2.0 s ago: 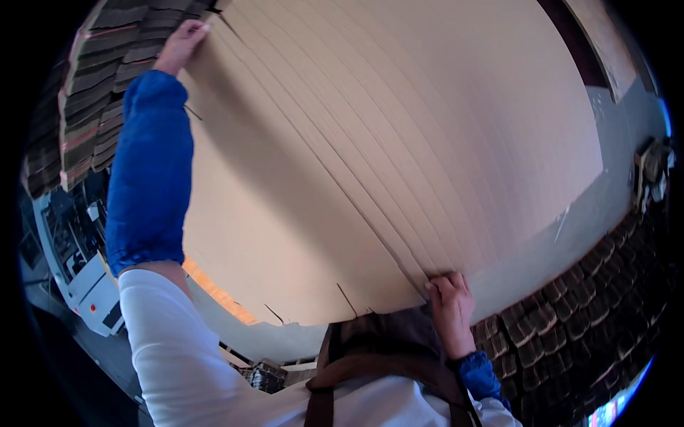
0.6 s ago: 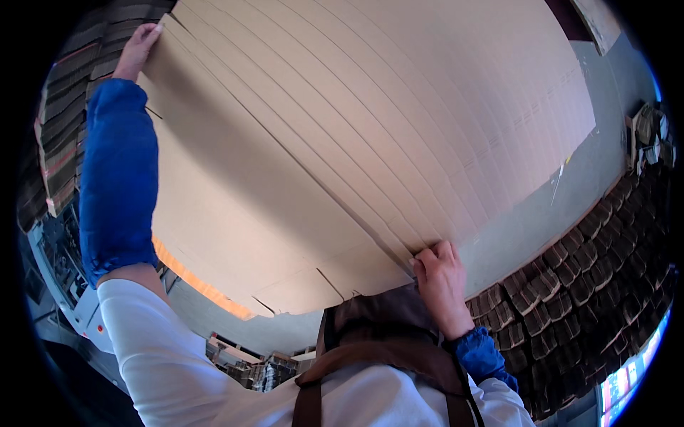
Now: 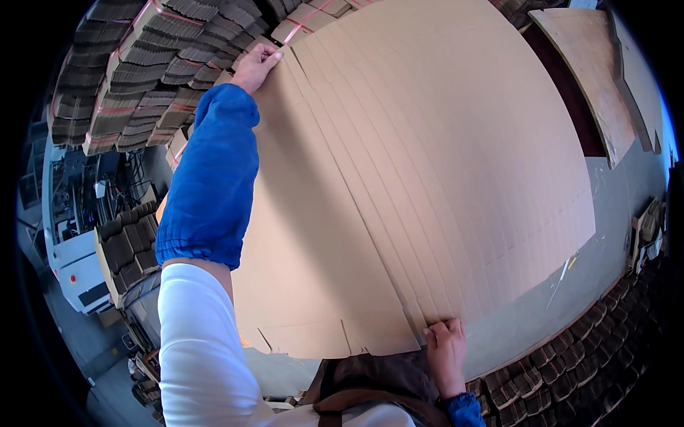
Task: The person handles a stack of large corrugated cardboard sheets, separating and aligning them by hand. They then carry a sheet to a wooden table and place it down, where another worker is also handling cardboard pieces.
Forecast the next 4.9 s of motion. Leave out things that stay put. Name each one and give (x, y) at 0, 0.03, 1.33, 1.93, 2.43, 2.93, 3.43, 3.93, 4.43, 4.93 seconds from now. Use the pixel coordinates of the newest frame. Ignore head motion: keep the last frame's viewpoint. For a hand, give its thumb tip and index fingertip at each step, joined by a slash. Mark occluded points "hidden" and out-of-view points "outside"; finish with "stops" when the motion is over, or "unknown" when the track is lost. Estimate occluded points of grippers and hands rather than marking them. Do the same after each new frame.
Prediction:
large plain slotted cardboard sheet: (283, 219) (283, 219) (267, 219) stops
left hand: (281, 54)/(275, 54) (281, 54)/(276, 54) (364, 237)/(359, 175) (364, 232)/(334, 165) unknown
right hand: (428, 333)/(433, 332) (428, 333)/(433, 332) (407, 288)/(421, 260) stops

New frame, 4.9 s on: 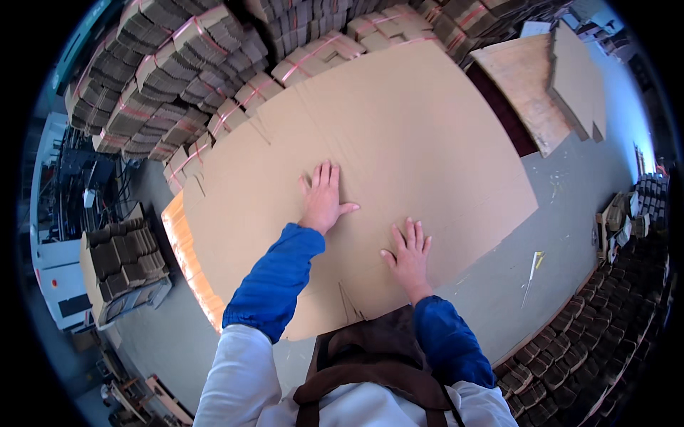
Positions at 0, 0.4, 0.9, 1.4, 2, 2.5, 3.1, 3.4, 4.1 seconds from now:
left hand: (356, 209)/(335, 166) (364, 231)/(343, 189) (351, 230)/(331, 187) (358, 201)/(335, 180) (528, 211)/(522, 201) (516, 201)/(513, 203) (522, 238)/(518, 247) (537, 243)/(537, 248) (571, 298)/(565, 298)
right hand: (384, 252)/(396, 226) (383, 253)/(393, 226) (516, 290)/(518, 276) (516, 294)/(513, 295) (570, 264)/(566, 267) (587, 167)/(583, 165) (591, 86)/(596, 79) (577, 99)/(575, 88) (577, 142)/(568, 136)

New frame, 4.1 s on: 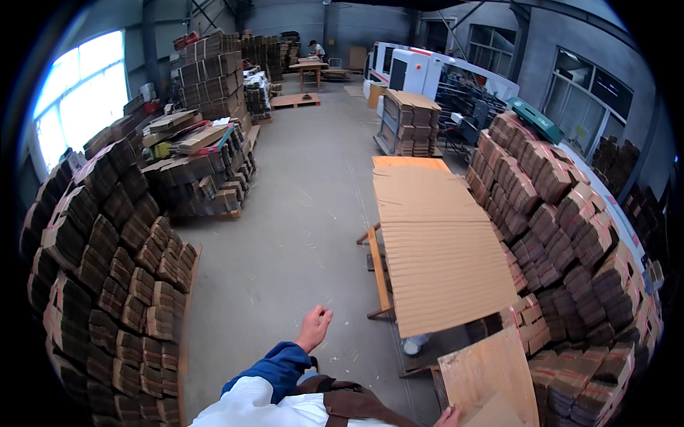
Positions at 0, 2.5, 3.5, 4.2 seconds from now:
left hand: (331, 313)/(328, 315) (315, 51)/(315, 52) (299, 119)/(297, 120) (326, 89)/(326, 91)
right hand: (449, 409)/(453, 407) (350, 117)/(351, 120) (340, 90)/(341, 92) (359, 100)/(360, 101)

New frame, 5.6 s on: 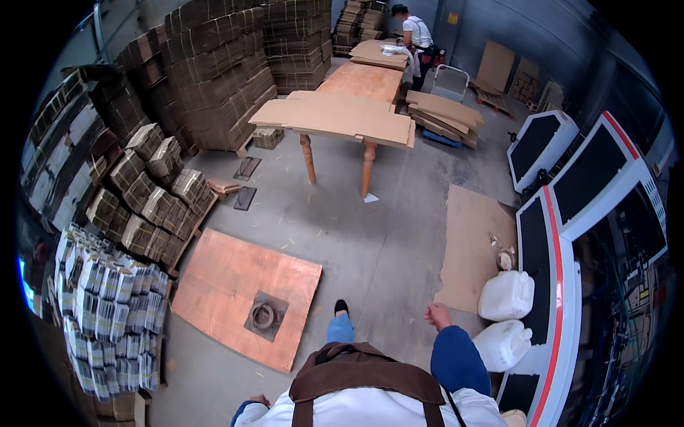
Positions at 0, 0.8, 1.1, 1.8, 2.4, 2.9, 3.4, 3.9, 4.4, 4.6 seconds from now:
printed pear box cardboard blank: (333, 115) (333, 115) (333, 115) (326, 113) (332, 117) (327, 112) (329, 102) (323, 98) (332, 64) (338, 62)
left hand: (270, 396)/(266, 397) (275, 175)/(274, 180) (246, 147)/(241, 153) (241, 123)/(235, 134) (260, 125)/(255, 133) (255, 126)/(248, 131) (267, 125)/(264, 130) (291, 107)/(294, 112) (291, 52)/(301, 58) (290, 57)/(298, 62)
right hand: (429, 304)/(427, 309) (430, 179)/(430, 191) (424, 150)/(430, 165) (421, 148)/(425, 162) (431, 150)/(436, 166) (423, 144)/(433, 155) (429, 126)/(432, 132) (411, 106)/(420, 102) (357, 55)/(357, 56) (362, 48)/(364, 50)

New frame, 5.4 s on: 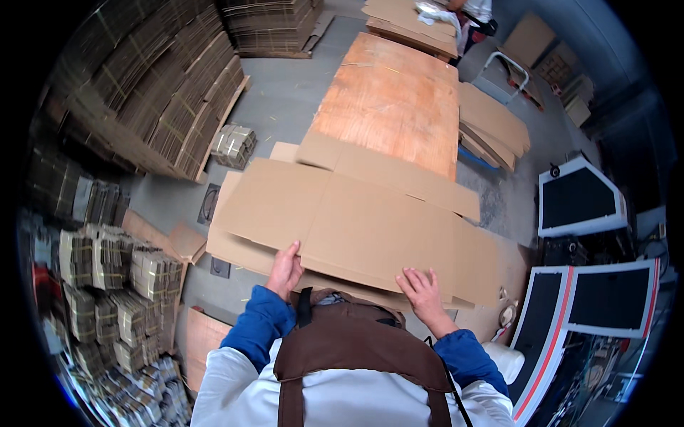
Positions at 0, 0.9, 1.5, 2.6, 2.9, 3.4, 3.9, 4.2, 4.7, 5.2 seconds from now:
printed pear box cardboard blank: (369, 219) (367, 233) (367, 230) (371, 231) (370, 229) (369, 229) (369, 233) stops
left hand: (296, 241)/(306, 241) (300, 271)/(304, 274) (293, 272)/(296, 282) (298, 269)/(303, 276) stops
right hand: (411, 293)/(399, 276) (412, 183)/(411, 163) (406, 191)/(404, 184) (418, 186)/(414, 180) (416, 187)/(412, 181) (415, 186)/(411, 184) (411, 189)/(409, 189) (413, 187)/(410, 186) (412, 187)/(408, 184) (405, 182)/(410, 173)

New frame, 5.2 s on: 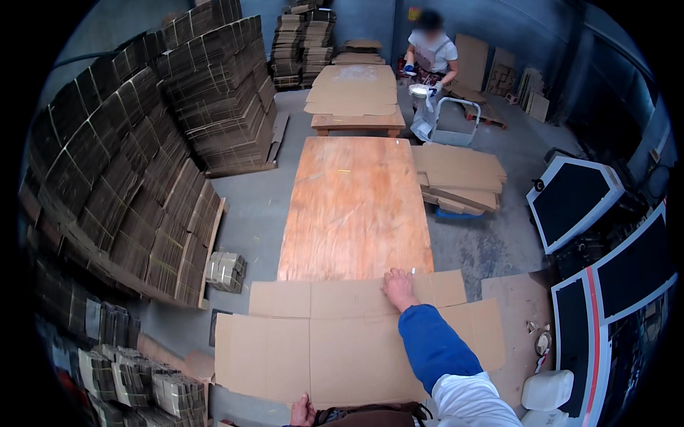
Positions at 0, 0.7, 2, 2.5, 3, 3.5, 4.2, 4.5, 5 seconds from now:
printed pear box cardboard blank: (360, 345) (358, 347) (322, 351) (318, 355) (352, 342) (322, 358) (313, 353) (309, 351) (288, 337)
left hand: (300, 390)/(310, 391) (309, 405)/(314, 412) (317, 389)/(322, 396) (329, 385)/(342, 383) (232, 379)/(235, 383) (231, 341)/(240, 343) (239, 326)/(242, 332) (242, 317)/(247, 315) (253, 294)/(257, 313)
right hand: (384, 285)/(386, 274) (380, 294)/(388, 285) (377, 348)/(378, 333) (364, 400)/(355, 408) (393, 397)/(388, 390) (368, 409)/(370, 400) (337, 422)/(344, 412) (317, 421)/(326, 415) (304, 380)/(318, 379)

